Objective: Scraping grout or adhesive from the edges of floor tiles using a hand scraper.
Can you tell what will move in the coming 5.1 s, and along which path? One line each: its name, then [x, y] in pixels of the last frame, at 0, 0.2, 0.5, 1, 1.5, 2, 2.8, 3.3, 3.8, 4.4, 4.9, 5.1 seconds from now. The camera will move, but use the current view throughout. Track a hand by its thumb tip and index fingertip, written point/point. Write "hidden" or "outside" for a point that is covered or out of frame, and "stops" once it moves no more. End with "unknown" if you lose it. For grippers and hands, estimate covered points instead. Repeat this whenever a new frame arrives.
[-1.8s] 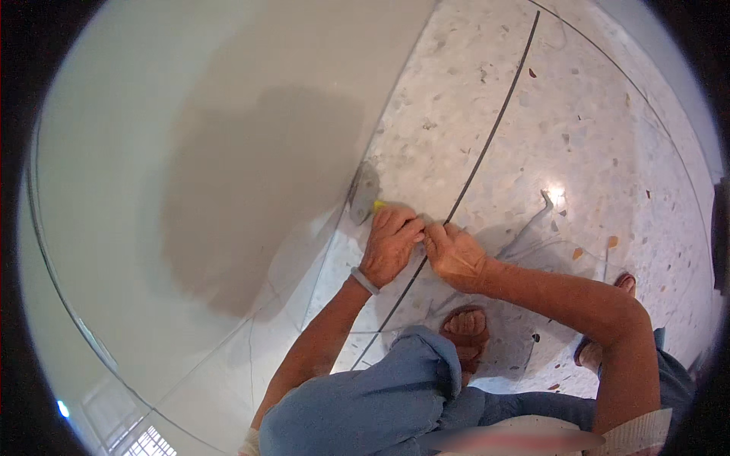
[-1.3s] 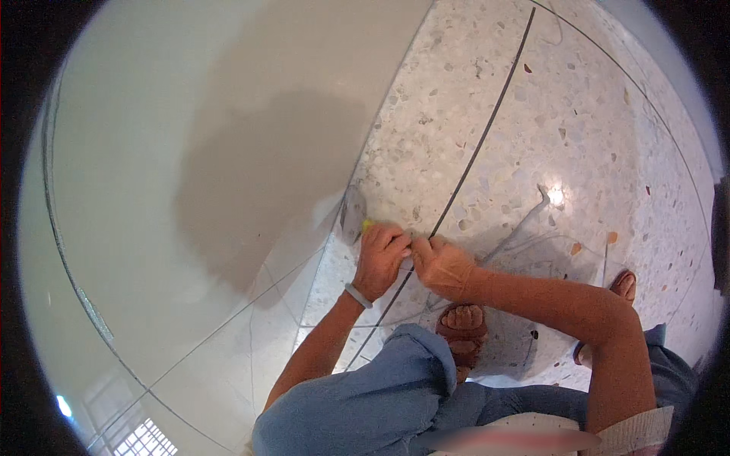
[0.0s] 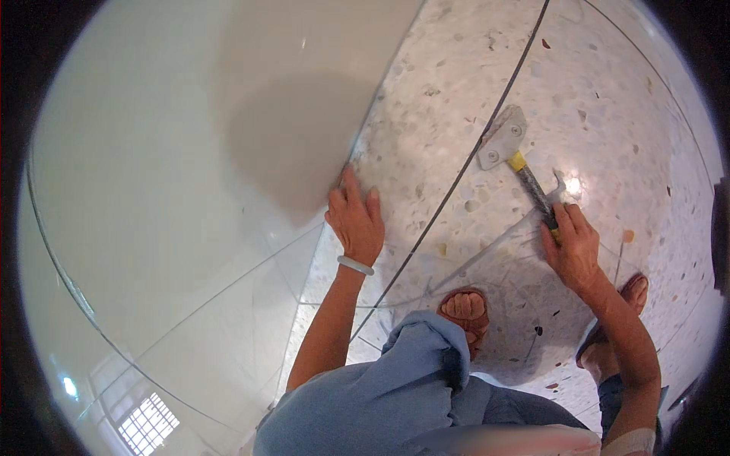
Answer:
hand scraper with yellow and black handle: [534, 192] [533, 191] [535, 192] [534, 187] [534, 187] [534, 187] [386, 199] [366, 214] [372, 197] [482, 117] [517, 149] [432, 170]
left hand: [373, 194]/[346, 168] [374, 197]/[345, 171] [383, 192]/[347, 170] [368, 208]/[359, 191] [362, 209]/[365, 201] [373, 186]/[362, 167] [358, 198]/[389, 197] [352, 187]/[371, 190] [353, 163]/[374, 170] [375, 180]/[359, 161] [374, 180]/[358, 160] [383, 178]/[389, 181]
right hand: [548, 229]/[556, 204] [547, 231]/[556, 204] [547, 230]/[556, 202] [382, 162]/[386, 162] [363, 162]/[371, 162] [394, 168]/[411, 168] [383, 206]/[392, 195] [354, 212]/[367, 210] [362, 192]/[374, 196] [476, 130]/[480, 113] [517, 162]/[520, 145] [442, 184]/[442, 162]

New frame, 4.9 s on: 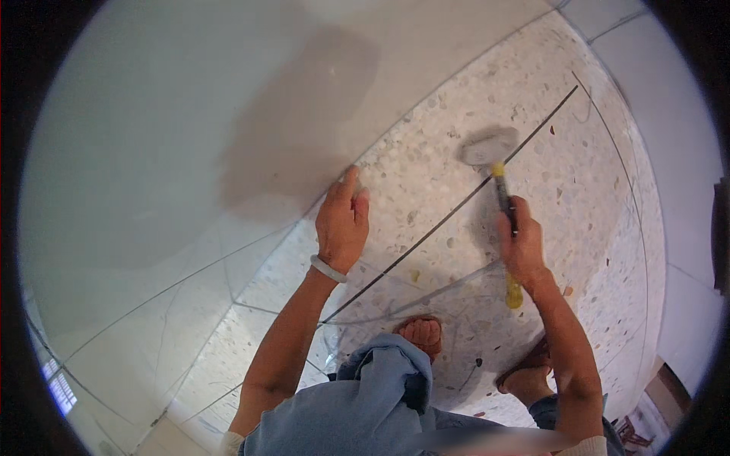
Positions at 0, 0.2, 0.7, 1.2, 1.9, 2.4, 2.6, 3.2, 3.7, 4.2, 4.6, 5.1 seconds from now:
hand scraper with yellow and black handle: [505, 205] [432, 203] [406, 211] [404, 212] [407, 212] [449, 219] [466, 230] [474, 241] [476, 247] stops
left hand: [364, 194]/[354, 170] [375, 195]/[373, 199] [389, 191]/[404, 195] [389, 193]/[401, 197] [392, 188]/[401, 196] [380, 197]/[374, 183] [380, 190]/[354, 159] [384, 195]/[359, 160] [398, 183]/[384, 145] [403, 185]/[386, 137] [398, 193]/[391, 151] [472, 147]/[486, 120]
right hand: [499, 215]/[505, 202] [432, 217]/[437, 197] [404, 223]/[411, 208] [404, 225]/[410, 209] [404, 220]/[406, 195] [446, 235]/[453, 207] [463, 245]/[471, 219] [472, 252]/[485, 248] [464, 155]/[471, 161] [440, 92]/[448, 104] [456, 86]/[460, 98] [495, 43]/[497, 46]

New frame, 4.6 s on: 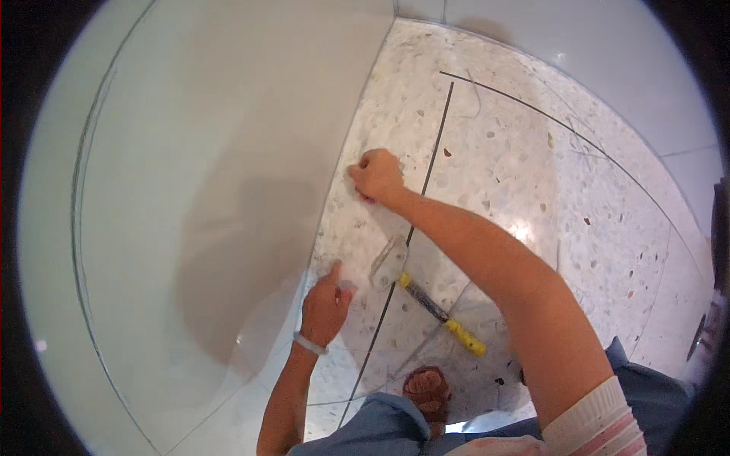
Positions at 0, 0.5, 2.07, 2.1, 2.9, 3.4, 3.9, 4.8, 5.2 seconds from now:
left hand: [349, 289]/[328, 260] [382, 222]/[381, 191] [401, 166]/[387, 138] stops
right hand: [351, 171]/[361, 176] [362, 103]/[367, 102] [354, 112]/[358, 112] [354, 111]/[359, 111] [364, 104]/[363, 100] stops

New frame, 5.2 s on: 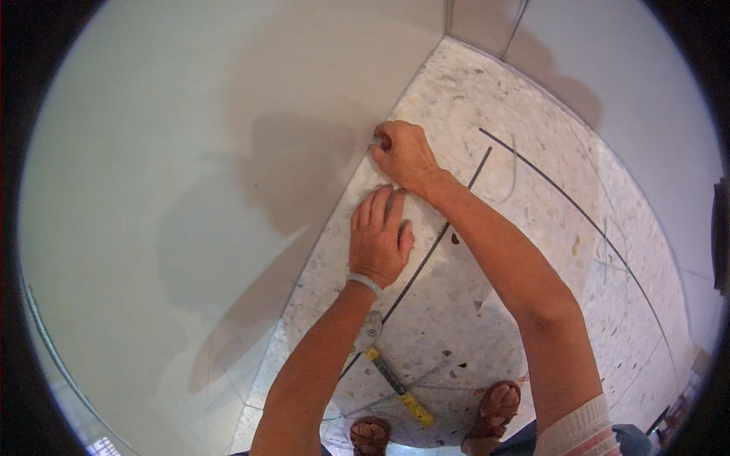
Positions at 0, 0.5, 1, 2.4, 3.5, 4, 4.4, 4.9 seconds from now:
thin gray strip of sealant: hidden hidden hidden hidden [403, 93] [407, 104] [478, 80] [533, 99]
right hand: [377, 142]/[381, 138] [372, 140]/[378, 139] [367, 144]/[373, 143] [371, 142]/[378, 141] [381, 138]/[385, 132] [428, 112]/[431, 106] [520, 115]/[524, 114] [559, 145]/[566, 143]

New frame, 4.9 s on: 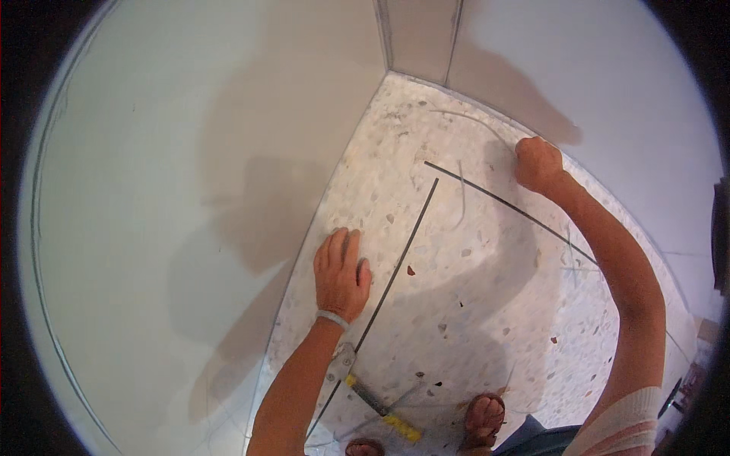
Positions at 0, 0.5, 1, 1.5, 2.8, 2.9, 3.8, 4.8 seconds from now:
right hand: [513, 161]/[520, 157] [387, 89]/[391, 85] [385, 86]/[386, 84] [389, 82]/[387, 80] [334, 189]/[340, 182] [333, 188]/[338, 182] [336, 182]/[340, 176] [361, 405]/[370, 393]

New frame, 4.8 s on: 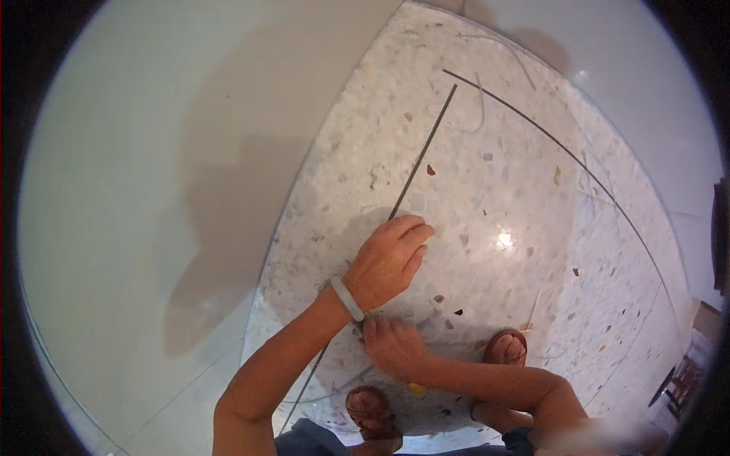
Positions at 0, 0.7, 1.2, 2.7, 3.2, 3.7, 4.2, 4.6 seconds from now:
hand scraper with yellow and black handle: [379, 345] [395, 143] [396, 138] [395, 144] [403, 197] [428, 219] stops
left hand: [421, 251]/[432, 231] [402, 108]/[401, 118] [401, 105]/[399, 113] [394, 114]/[394, 130] [377, 211]/[376, 183] [324, 261]/[312, 240] [331, 259]/[313, 238] [330, 259]/[313, 238]
right hand: [365, 348]/[376, 333] [397, 151]/[397, 145] [399, 143]/[402, 142] [393, 156]/[396, 152] [412, 207]/[419, 201] [346, 97]/[350, 91] stops

